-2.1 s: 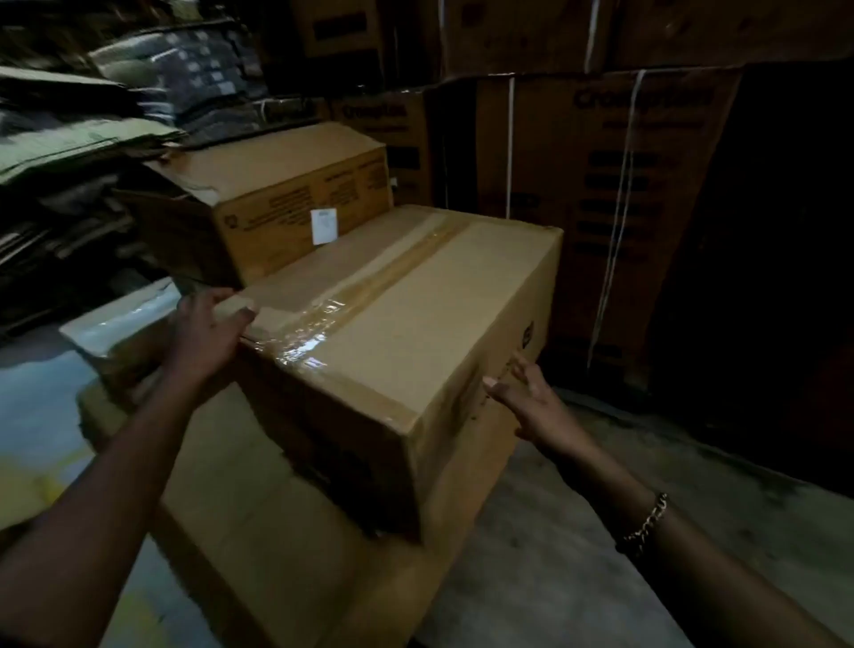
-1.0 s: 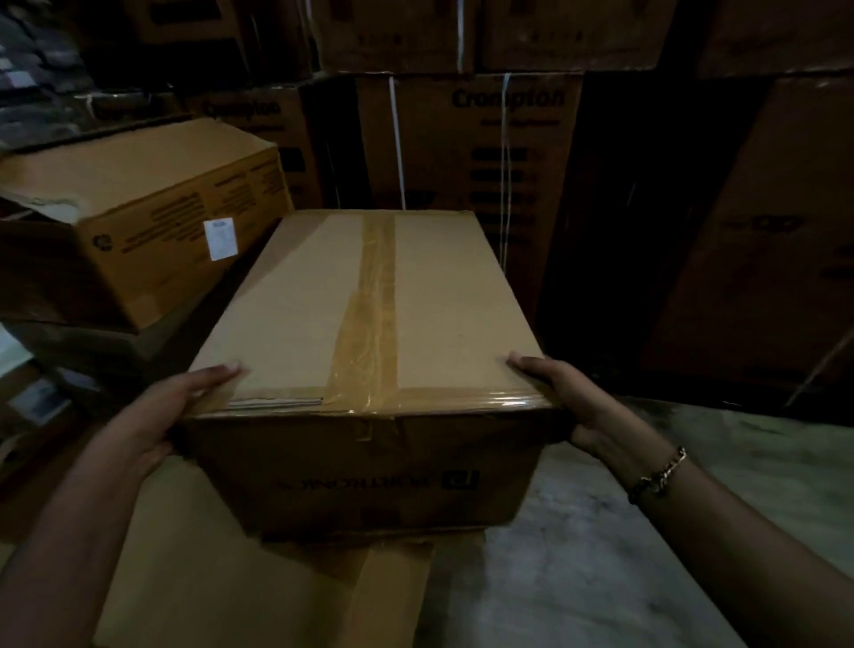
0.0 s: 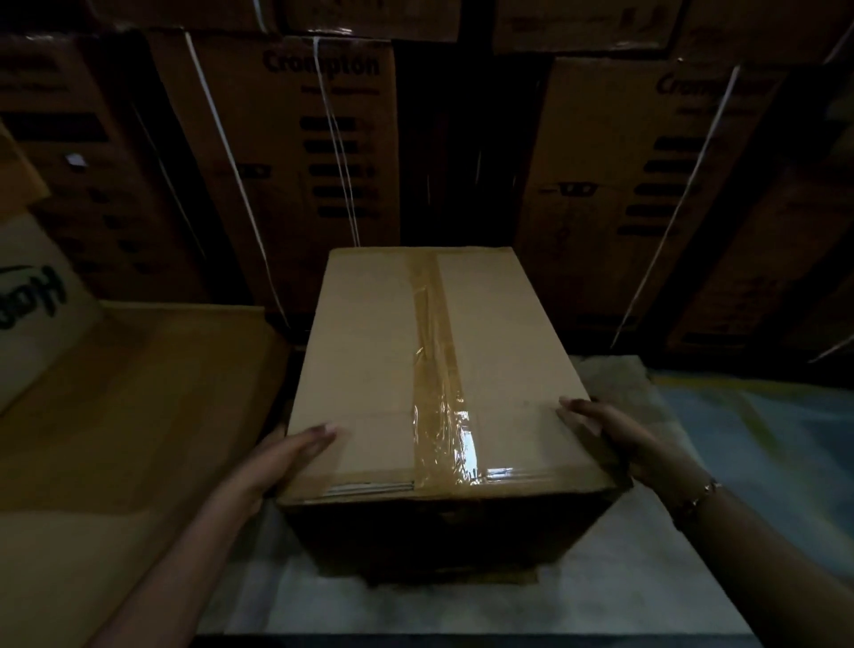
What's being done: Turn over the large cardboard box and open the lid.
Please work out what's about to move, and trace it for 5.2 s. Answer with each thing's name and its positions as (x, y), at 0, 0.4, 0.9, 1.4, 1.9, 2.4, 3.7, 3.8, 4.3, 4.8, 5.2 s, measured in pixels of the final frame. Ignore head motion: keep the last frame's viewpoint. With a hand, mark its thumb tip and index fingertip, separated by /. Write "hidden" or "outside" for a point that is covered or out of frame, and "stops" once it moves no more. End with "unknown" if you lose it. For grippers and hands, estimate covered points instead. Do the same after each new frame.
large taped cardboard box: (440, 408) (443, 407) (435, 304) (428, 327) (426, 323) (432, 385) (548, 421) (599, 429) (713, 445) (734, 454) (739, 453)
left hand: (341, 431)/(331, 426) (347, 379)/(338, 387) (330, 411)/(303, 374) (187, 251)/(255, 267) (274, 203)/(280, 237) (292, 472)/(292, 422) (437, 447)/(425, 449) (486, 452)/(473, 453) (613, 472)/(585, 467) (649, 474)/(557, 429) (669, 466)/(584, 416)
right hand: (561, 403)/(560, 403) (527, 369)/(535, 369) (532, 402)/(558, 369) (656, 232)/(608, 254) (563, 195)/(583, 221) (576, 453)/(591, 406) (689, 443)/(685, 440) (743, 448)/(734, 445) outside (845, 455)/outside (777, 438)/(769, 371)

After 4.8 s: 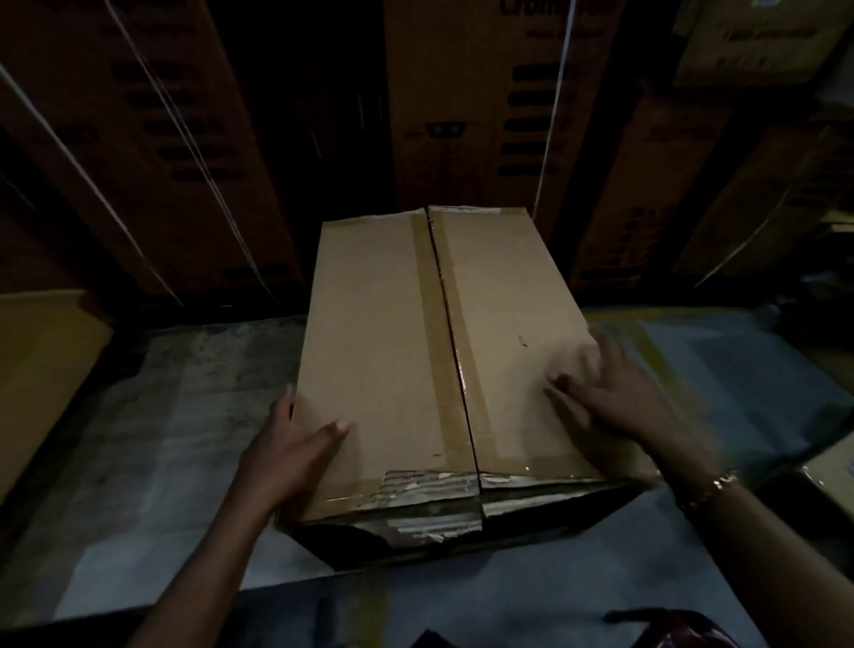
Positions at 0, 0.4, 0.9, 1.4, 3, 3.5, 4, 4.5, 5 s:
large taped cardboard box: (454, 387) (443, 387) (496, 379) (492, 406) (478, 464) (452, 436) (456, 399) (455, 360) (437, 313)
left hand: (345, 418)/(299, 384) (375, 408)/(327, 368) (428, 427)/(383, 381) (309, 368)/(293, 312) (320, 569)/(334, 483) (352, 564)/(313, 536) (343, 401)/(311, 367) (318, 349)/(298, 308) (319, 346)/(296, 306)
right hand: (550, 375)/(585, 337) (466, 368)/(477, 302) (686, 352)/(716, 308) (606, 390)/(619, 377) (634, 518)/(596, 462) (588, 524)/(609, 489) (524, 389)/(533, 386) (455, 293)/(478, 288) (459, 229)/(459, 202)

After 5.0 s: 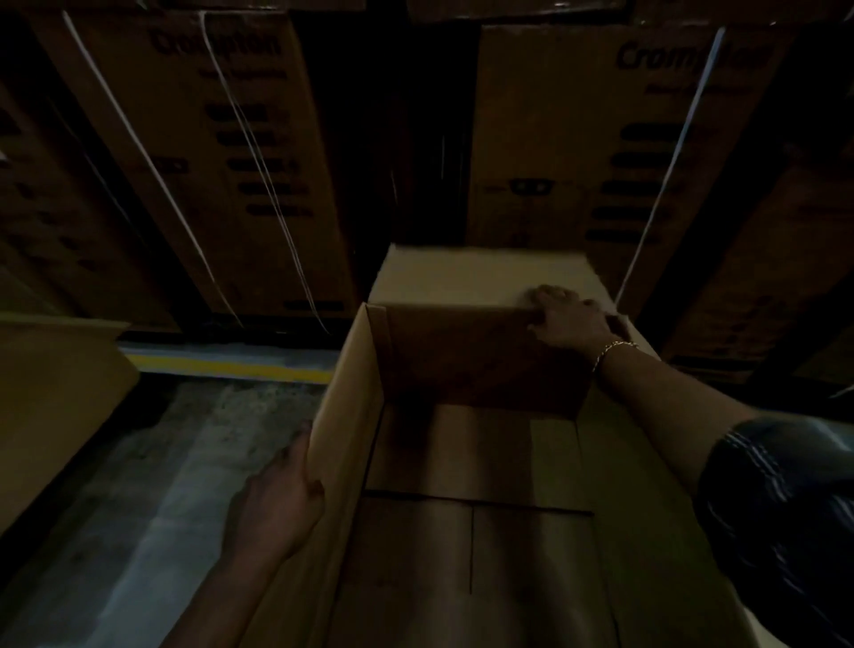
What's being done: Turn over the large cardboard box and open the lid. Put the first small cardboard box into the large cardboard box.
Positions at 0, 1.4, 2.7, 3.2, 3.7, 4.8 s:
large taped cardboard box: (480, 461) (488, 527) (411, 413) stops
left hand: (319, 477)/(303, 417) outside/(238, 617) outside outside outside outside
right hand: (529, 329)/(533, 292) outside outside outside outside outside

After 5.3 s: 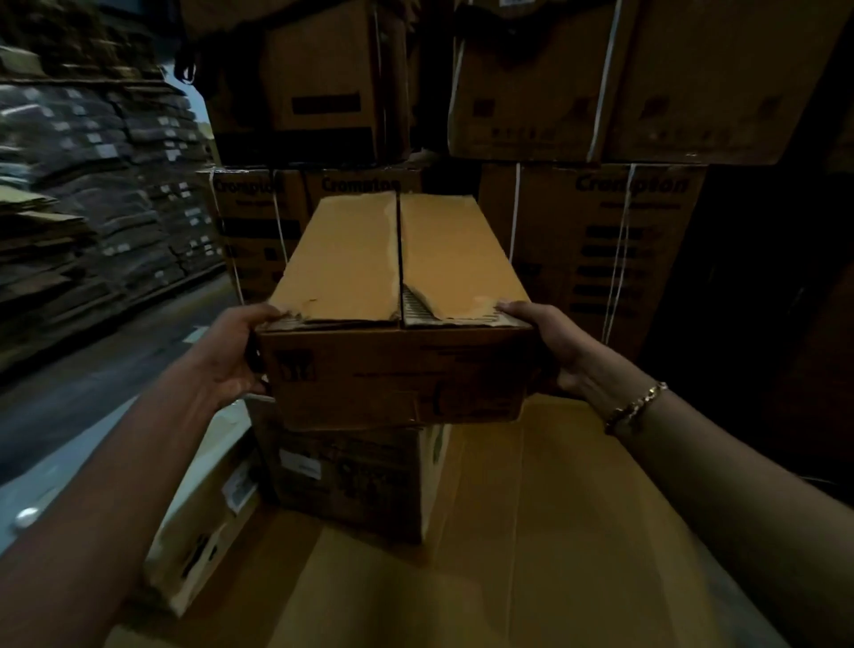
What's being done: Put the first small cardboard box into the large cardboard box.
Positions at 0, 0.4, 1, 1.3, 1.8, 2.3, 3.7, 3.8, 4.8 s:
small orange-brown box with torn flap: (398, 310) (540, 302) outside outside outside outside outside outside outside
left hand: (287, 316)/(300, 323) (477, 348)/(452, 339) outside outside outside outside outside outside outside
right hand: (499, 306)/(490, 332) (696, 372)/(698, 352) outside outside outside outside outside outside outside

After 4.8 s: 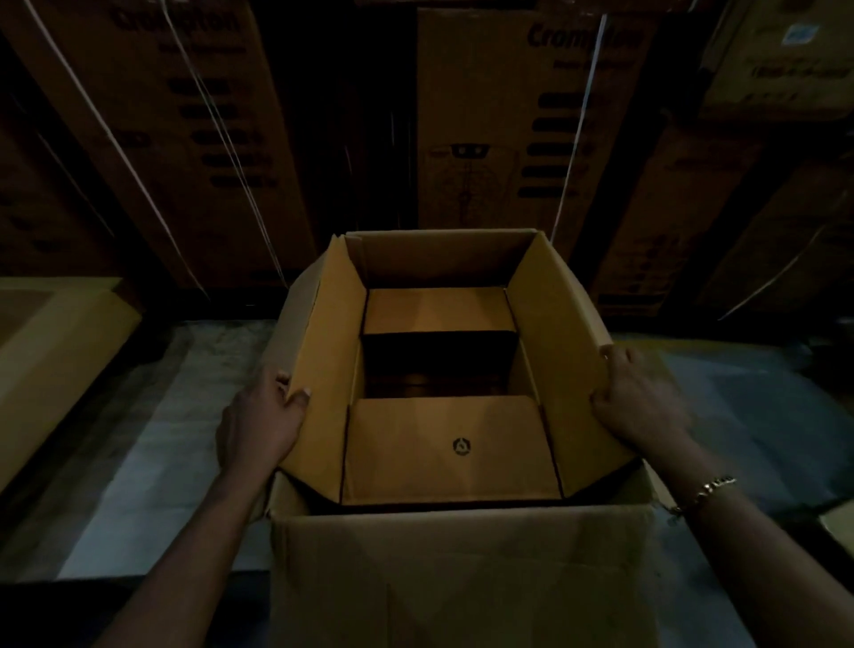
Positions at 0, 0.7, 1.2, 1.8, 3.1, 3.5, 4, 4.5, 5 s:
small orange-brown box with torn flap: (447, 381) (450, 384) (443, 389) (444, 382) (447, 400) (458, 405) (464, 389) (453, 378) (457, 380)
left hand: (306, 388)/(285, 381) (304, 391)/(289, 359) (352, 456)/(310, 404) (335, 441)/(316, 415) (357, 348)/(343, 294) (353, 344)/(333, 288) (362, 331)/(347, 286) (362, 330)/(351, 284) (356, 326)/(345, 285)
right hand: (597, 389)/(604, 351) (502, 385)/(513, 403) (556, 486)/(560, 442) (559, 449)/(569, 404) (461, 347)/(461, 320) (481, 321)/(482, 309) (484, 229)/(499, 228) (445, 265)/(449, 256) (454, 414)/(448, 397)

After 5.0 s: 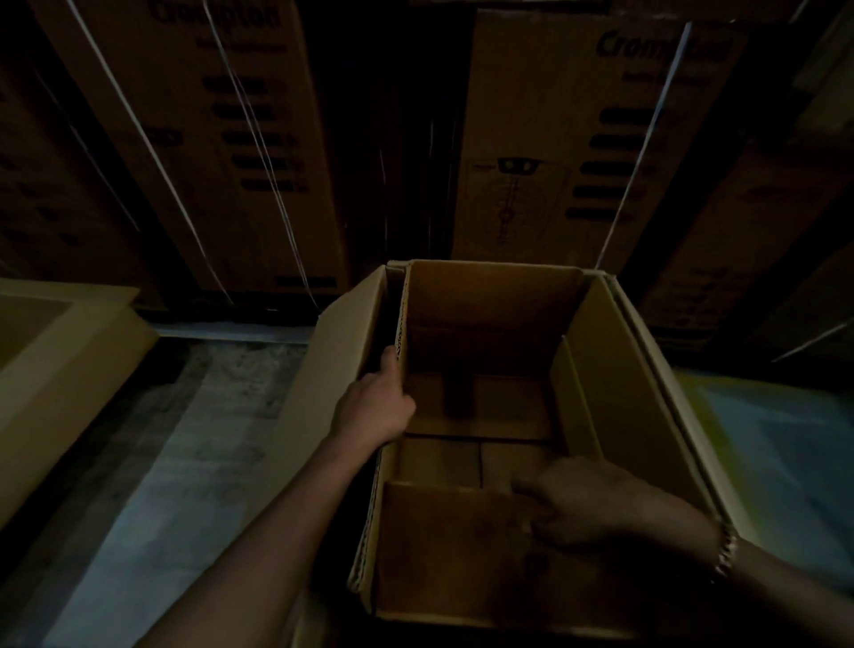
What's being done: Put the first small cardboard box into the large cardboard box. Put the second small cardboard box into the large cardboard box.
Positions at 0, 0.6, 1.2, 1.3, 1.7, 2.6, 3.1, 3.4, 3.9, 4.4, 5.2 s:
small orange-brown box with torn flap: (507, 448) (503, 471) (512, 457) (505, 454) (520, 445) (507, 440) (512, 423) (510, 414) (510, 414) hidden hidden
left hand: (400, 392)/(388, 338) (413, 499)/(373, 423) (417, 498)/(373, 427) (421, 470)/(377, 405) (410, 449)/(390, 382) (425, 445)/(386, 388) (421, 508)/(368, 431) (334, 533)/(284, 452) outside outside outside
right hand: (522, 528)/(509, 494) outside (529, 445)/(528, 415) (528, 418)/(526, 386) (533, 337)/(531, 301) (618, 392)/(629, 349) (651, 525)/(667, 442) (594, 501)/(613, 414) (276, 473)/(318, 381) outside outside

